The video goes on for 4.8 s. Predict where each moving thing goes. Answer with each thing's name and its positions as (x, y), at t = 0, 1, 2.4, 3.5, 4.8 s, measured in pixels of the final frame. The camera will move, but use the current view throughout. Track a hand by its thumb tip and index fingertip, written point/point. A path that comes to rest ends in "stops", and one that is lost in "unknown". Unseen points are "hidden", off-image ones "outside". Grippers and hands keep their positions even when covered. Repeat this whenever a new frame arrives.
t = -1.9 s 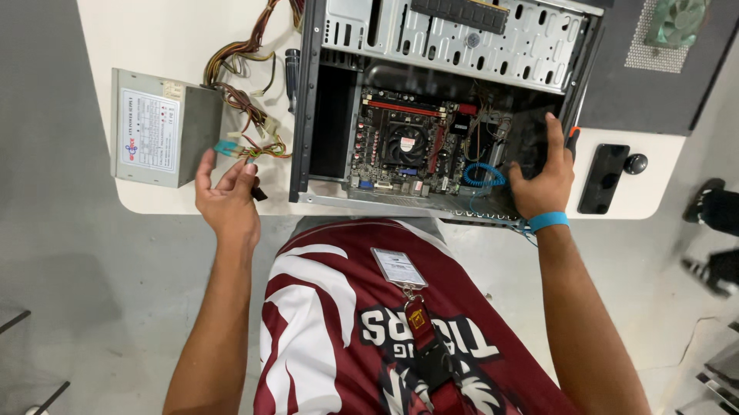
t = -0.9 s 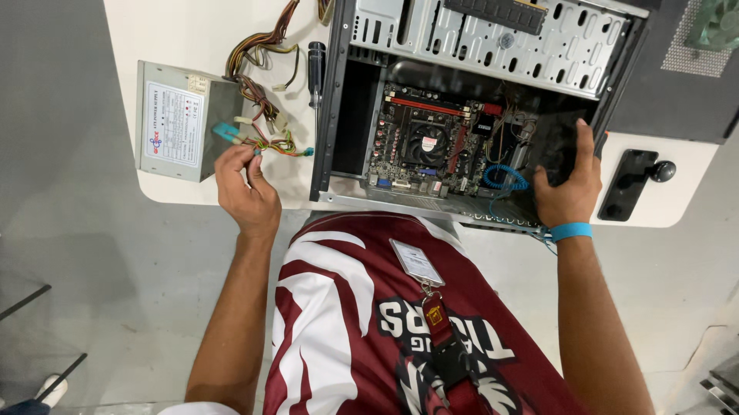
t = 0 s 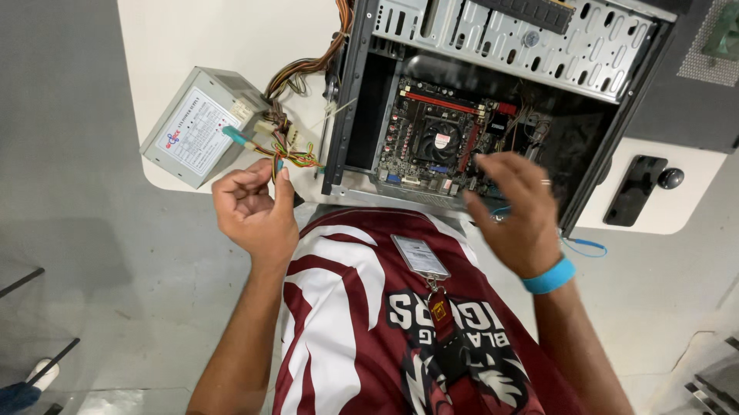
multicoloured power supply cable bundle: (283, 129) (289, 134) (294, 128) (298, 146) (309, 134)
left hand: (281, 170)/(251, 181) (291, 181)/(281, 165) (299, 150)/(288, 137) (328, 202)/(343, 184) (332, 191)/(336, 188)
right hand: (466, 193)/(474, 160) (294, 178)/(300, 168) (314, 128)/(305, 126) (339, 203)/(340, 179) (398, 213)/(399, 221)

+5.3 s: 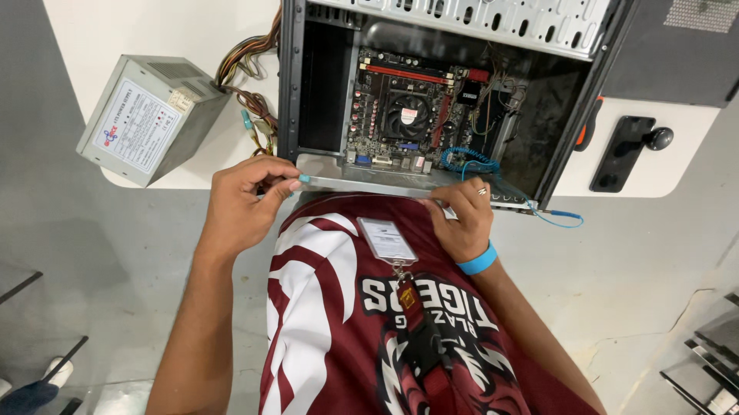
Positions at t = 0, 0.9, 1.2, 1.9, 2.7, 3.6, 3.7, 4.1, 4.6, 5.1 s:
multicoloured power supply cable bundle: (259, 115) (230, 136) (225, 140) (232, 140) (241, 137) (251, 133) (249, 134) (245, 128) (205, 134) (208, 143)
left hand: (297, 177)/(299, 173) (151, 171)/(160, 169) (146, 174)/(158, 171) (158, 171)/(169, 166) (254, 195)/(249, 177) (263, 205)/(263, 184) (267, 204)/(269, 186) (204, 186)/(211, 179) (120, 181)/(133, 172) (138, 186)/(146, 177)
right hand: (423, 195)/(430, 199) (425, 194)/(430, 188) (405, 195)/(414, 178) (266, 200)/(257, 181) (258, 191)/(260, 174) (269, 204)/(262, 190) (273, 203)/(262, 191) (324, 217)/(313, 194) (260, 248)/(247, 189) (224, 175)/(241, 154)

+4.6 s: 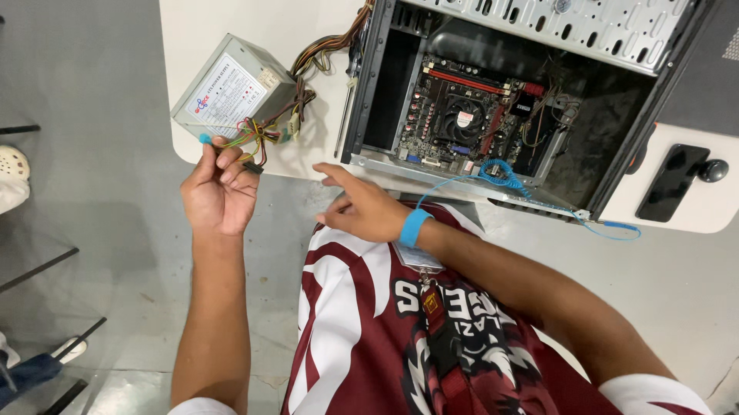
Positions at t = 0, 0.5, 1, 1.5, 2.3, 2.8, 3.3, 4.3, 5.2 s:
multicoloured power supply cable bundle: (283, 115) (285, 123) (287, 124) (297, 121) (304, 98) (308, 93) (310, 97) (317, 102) (320, 102)
left hand: (205, 147)/(218, 140) (220, 153)/(229, 146) (222, 163)/(234, 156) (260, 191)/(260, 162) (289, 126)/(284, 128) (302, 120)/(295, 125) (311, 126)/(314, 133) (321, 138)/(324, 150) (323, 134)/(326, 149)
right hand: (321, 223)/(315, 167) (295, 153)/(309, 138) (292, 151)/(305, 138) (298, 142)/(310, 139) (332, 221)/(317, 192) (426, 220)/(419, 196) (453, 211)/(448, 190) (457, 208)/(449, 192) (486, 206)/(501, 209)

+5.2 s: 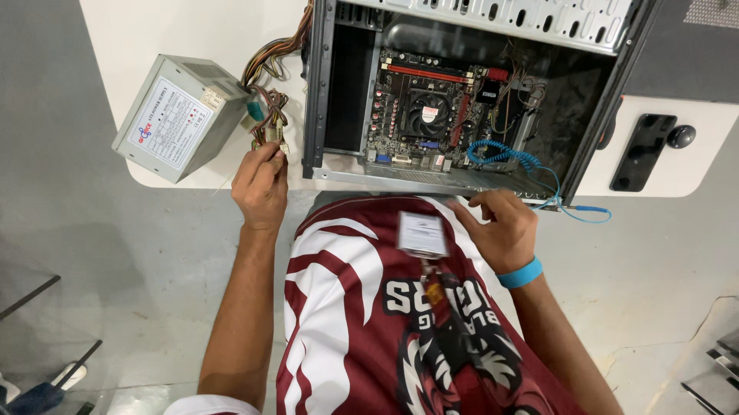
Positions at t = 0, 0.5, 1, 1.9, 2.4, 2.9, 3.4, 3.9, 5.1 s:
multicoloured power supply cable bundle: (269, 113) (264, 111) (248, 114) (268, 76) (258, 71) (238, 132) (236, 115) (237, 132) (265, 119)
left hand: (277, 147)/(283, 161) (272, 146)/(267, 153) (232, 154)/(232, 164) (235, 144)/(232, 149) (208, 138)/(206, 144) (179, 134)/(173, 138) (222, 126)/(220, 122) (212, 137)/(212, 137) (284, 202)/(281, 199)
right hand: (456, 200)/(471, 202) (457, 195)/(477, 206) (444, 197)/(462, 198) (224, 129)/(231, 112) (245, 113)/(236, 114) (257, 109)/(235, 105) (262, 112)/(249, 114) (273, 107)/(263, 114) (354, 208)/(343, 204)

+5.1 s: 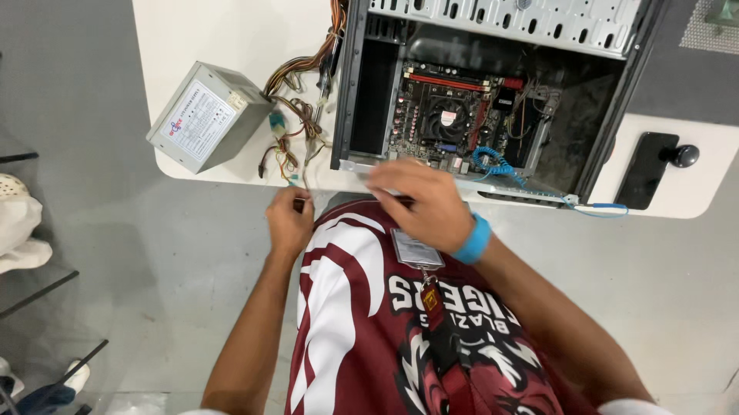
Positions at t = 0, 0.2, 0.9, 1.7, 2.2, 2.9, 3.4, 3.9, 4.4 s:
grey metal power supply unit: (208, 118) (208, 118) (208, 118) (208, 118) (208, 118) (140, 117) (154, 132) (431, 110) (420, 117)
multicoloured power supply cable bundle: (296, 124) (297, 129) (303, 130) (308, 123) (310, 124) (275, 89) (562, 141) (681, 113) (558, 93)
left hand: (308, 202)/(305, 198) (324, 203)/(322, 198) (327, 192)/(330, 185) (325, 196)/(329, 185) (297, 176)/(300, 155) (165, 175)/(129, 90) (25, 205)/(90, 132) (463, 106)/(435, 20) (466, 106)/(441, 40)
right hand: (374, 192)/(364, 188) (425, 233)/(416, 223) (716, 352)/(695, 349) unknown

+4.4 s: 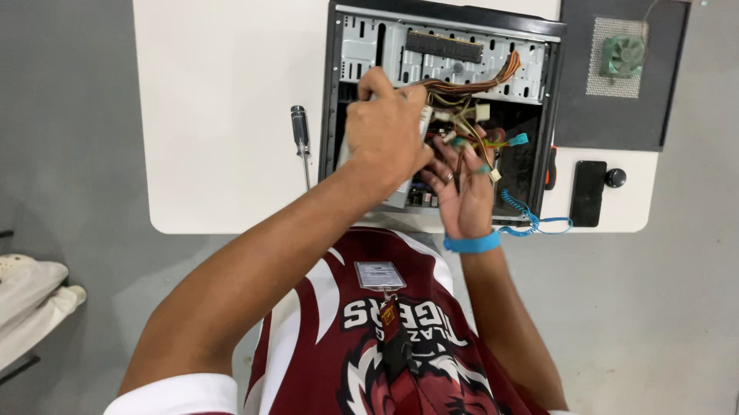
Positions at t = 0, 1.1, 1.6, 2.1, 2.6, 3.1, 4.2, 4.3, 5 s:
grey metal power supply unit: (387, 156) (357, 161) stops
multicoloured power supply cable bundle: (464, 118) (409, 95) (409, 95) (427, 118) (441, 98) (447, 102) (437, 112) (418, 127) (384, 141)
left hand: (423, 146)/(397, 98) (366, 126)/(330, 94) (337, 163)/(323, 130) (338, 162)/(320, 130) (413, 161)/(423, 137) (425, 165)/(418, 153) (396, 170)/(401, 151) (369, 142)/(372, 127) (311, 172)/(315, 159)
right hand: (468, 151)/(460, 153) (378, 144)/(379, 127) (400, 151)/(404, 133) (438, 175)/(440, 170) (449, 125)/(444, 137) (441, 130)/(433, 139) (417, 194)/(427, 177) (416, 194)/(420, 177) (404, 191)/(410, 190)

